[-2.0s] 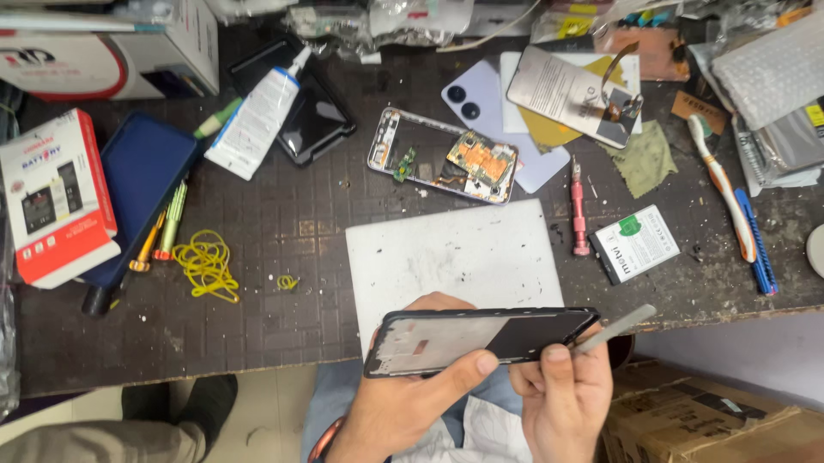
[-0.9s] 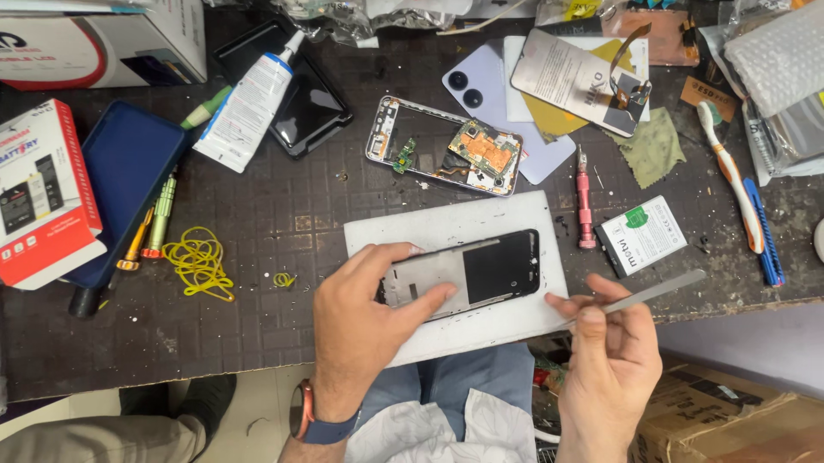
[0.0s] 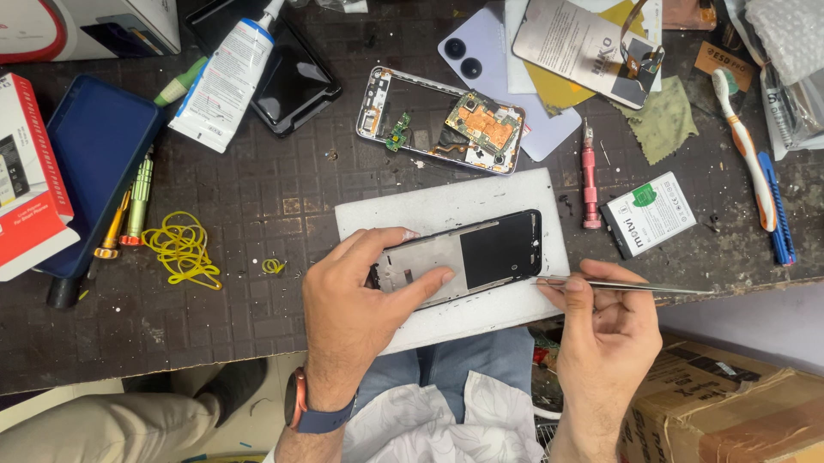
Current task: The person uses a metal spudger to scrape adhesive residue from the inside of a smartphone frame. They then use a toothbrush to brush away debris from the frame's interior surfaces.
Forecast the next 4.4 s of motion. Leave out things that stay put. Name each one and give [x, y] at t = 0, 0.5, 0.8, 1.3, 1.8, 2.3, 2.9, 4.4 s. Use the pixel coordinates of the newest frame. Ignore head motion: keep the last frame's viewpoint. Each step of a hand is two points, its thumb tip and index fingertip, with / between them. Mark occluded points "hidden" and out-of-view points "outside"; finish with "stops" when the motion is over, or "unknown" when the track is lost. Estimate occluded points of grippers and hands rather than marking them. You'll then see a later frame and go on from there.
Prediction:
black and silver phone frame: [455, 260] [455, 259] [456, 258] [471, 308] [481, 383] [477, 366] [465, 237] [479, 259]
metal tweezers-like spudger: [626, 286] [624, 284] [626, 281] [630, 267] [625, 270] [629, 267] [625, 272] [618, 282]
left hand: [444, 274]/[405, 237] [444, 273]/[403, 233] [442, 274]/[404, 235] [426, 362]/[423, 361] [440, 433]/[441, 451] [445, 416]/[442, 450] [449, 264]/[431, 228] [461, 273]/[453, 232]
right hand: [577, 278]/[587, 265] [579, 275]/[589, 264] [580, 275]/[590, 264] [588, 267]/[590, 261] [582, 267]/[587, 261] [586, 265]/[588, 263] [590, 266]/[591, 262] [565, 276]/[574, 269]

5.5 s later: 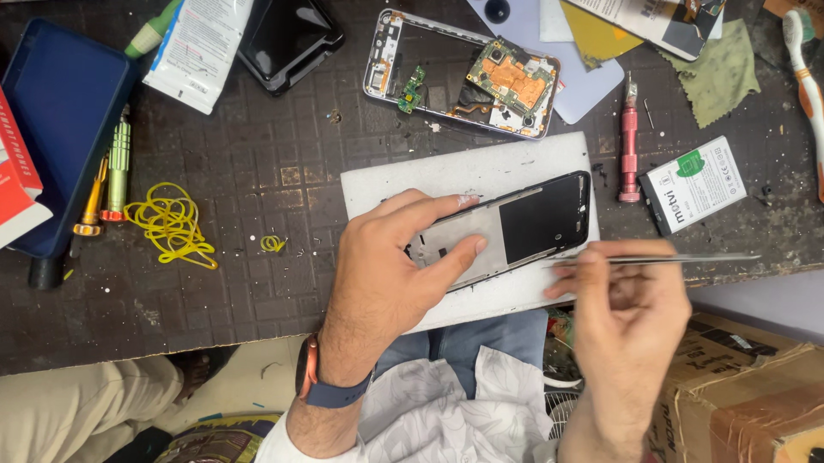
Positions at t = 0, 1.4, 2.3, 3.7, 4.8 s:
black and silver phone frame: [497, 233] [497, 234] [498, 234] [493, 212] [446, 173]
metal tweezers-like spudger: [654, 258] [574, 297] [532, 306] [552, 287] [609, 282]
left hand: [472, 245]/[462, 201] [477, 245]/[464, 200] [477, 240]/[456, 199] [456, 246]/[436, 211] [471, 234]/[446, 169]
right hand: [584, 253]/[590, 248] [502, 291]/[508, 283] [473, 302]/[474, 289] [518, 286]/[515, 278] [563, 276]/[575, 256]

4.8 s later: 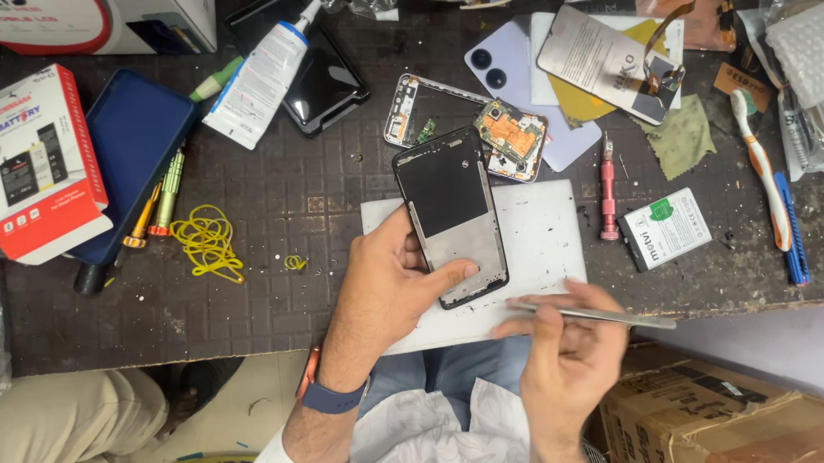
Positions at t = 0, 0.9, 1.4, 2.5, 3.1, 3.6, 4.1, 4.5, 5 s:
black and silver phone frame: [451, 216] [451, 216] [447, 219] [445, 217] [444, 217] [443, 218] [443, 215] [458, 232] [517, 249]
metal tweezers-like spudger: [592, 314] [578, 292] [587, 298] [523, 312] [522, 307] [518, 297] [568, 315] [634, 324] [677, 288]
left hand: [471, 269]/[450, 213] [472, 265]/[454, 222] [472, 266]/[454, 222] [469, 264]/[450, 223] [469, 264]/[450, 225] [468, 264]/[452, 224] [465, 264]/[449, 225] [481, 294]/[465, 245] [434, 283]/[383, 234]
right hand: [552, 308]/[562, 291] [537, 287]/[542, 283] [547, 291]/[557, 286] [483, 305]/[490, 299] [479, 306]/[484, 302] [479, 301]/[481, 296] [512, 322]/[515, 317] [550, 330]/[576, 326] [595, 284]/[625, 303]

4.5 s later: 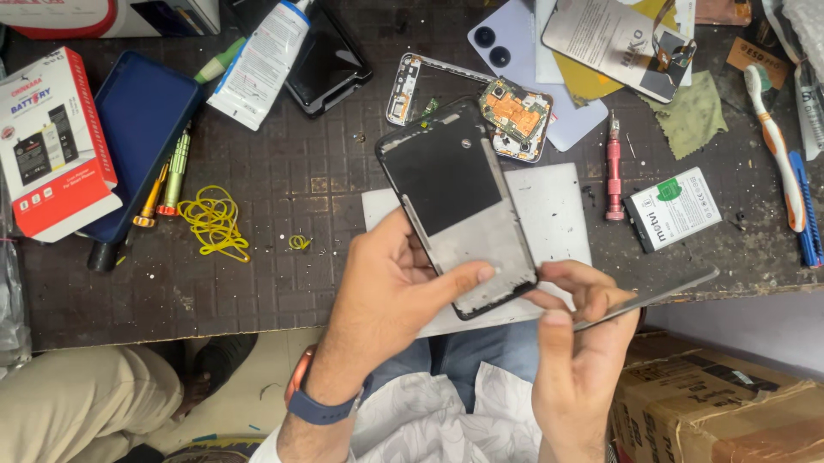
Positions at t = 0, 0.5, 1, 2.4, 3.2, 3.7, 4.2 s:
black and silver phone frame: [457, 210] [518, 229] [480, 246] [484, 236] stops
metal tweezers-like spudger: [637, 301] [682, 264] [627, 223] [643, 267] [611, 281] [601, 284] [610, 274]
white foam pad: [476, 251] [476, 251] [453, 240] stops
left hand: [481, 272]/[464, 223] [433, 260]/[381, 213] [471, 254]/[416, 193] [481, 246]/[427, 217] stops
right hand: [552, 308]/[578, 305] [598, 263]/[629, 281] [572, 243]/[603, 257] [613, 257]/[621, 255] [574, 274]/[582, 269] [557, 275]/[564, 268] [572, 267]/[575, 263]

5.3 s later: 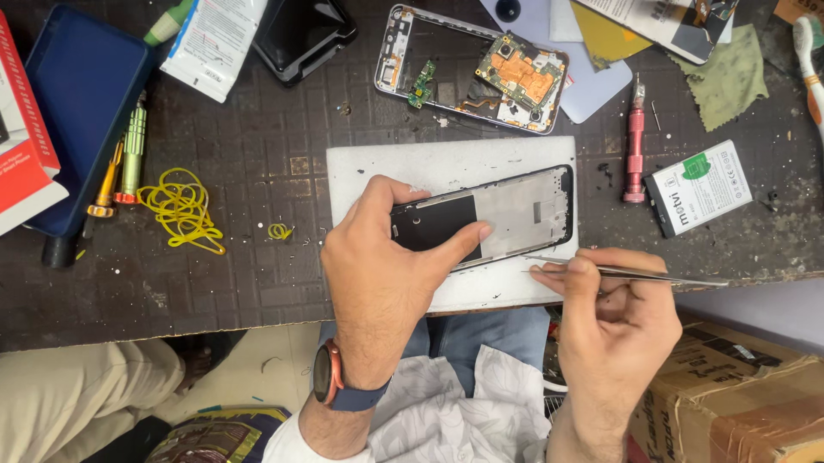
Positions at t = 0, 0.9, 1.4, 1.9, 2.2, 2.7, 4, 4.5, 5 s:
metal tweezers-like spudger: [626, 273] [564, 267] [574, 283] [608, 274] [556, 274] [541, 274] [764, 140] stops
white and orange toothbrush: [812, 90] [812, 90] [812, 90] [812, 90] [812, 90] hidden hidden [621, 334] [604, 341]
left hand: [483, 225]/[416, 204] [483, 226]/[416, 210] [484, 223]/[415, 210] [483, 223]/[413, 207] [483, 224]/[414, 207] [483, 223]/[414, 208] [469, 222]/[432, 194] [454, 220]/[430, 202] [467, 223]/[465, 201]
right hand: [580, 263]/[589, 255] [525, 264]/[525, 258] [521, 276]/[524, 271] [553, 264]/[558, 256] [524, 270]/[527, 263] [512, 274]/[511, 268] unknown

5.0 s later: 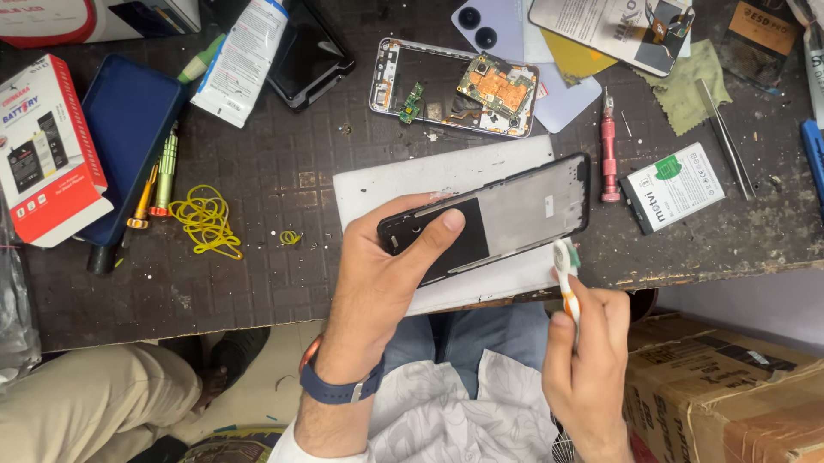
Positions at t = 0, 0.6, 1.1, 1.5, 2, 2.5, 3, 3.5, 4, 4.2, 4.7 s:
black and silver phone frame: [484, 221] [489, 224] [503, 247] [529, 264] [398, 228] [391, 226] [400, 226] [393, 221] [394, 228] [412, 230] [424, 233]
white and orange toothbrush: [570, 306] [541, 293] [655, 300] [643, 242] [547, 298] [492, 326] [482, 340] [495, 320] [455, 411] [530, 356] [522, 319]
white foam pad: [451, 229] [474, 233] stops
left hand: [457, 219]/[457, 203] [456, 214]/[470, 199] [466, 224]/[477, 222] [425, 234]/[489, 238] [388, 219]/[476, 213] [344, 206]/[451, 231] [380, 224]/[466, 237] [374, 213]/[459, 226] [387, 219]/[466, 225] [409, 218]/[487, 221] [423, 200]/[486, 217]
right hand: [560, 312]/[569, 277] [541, 334]/[554, 283] [640, 319]/[648, 282] [626, 273]/[609, 248] [542, 331]/[540, 306] [500, 368]/[504, 324] [518, 383]/[505, 330] [511, 380]/[511, 346] [465, 421]/[458, 379] [520, 375]/[543, 325] [506, 350]/[548, 282]

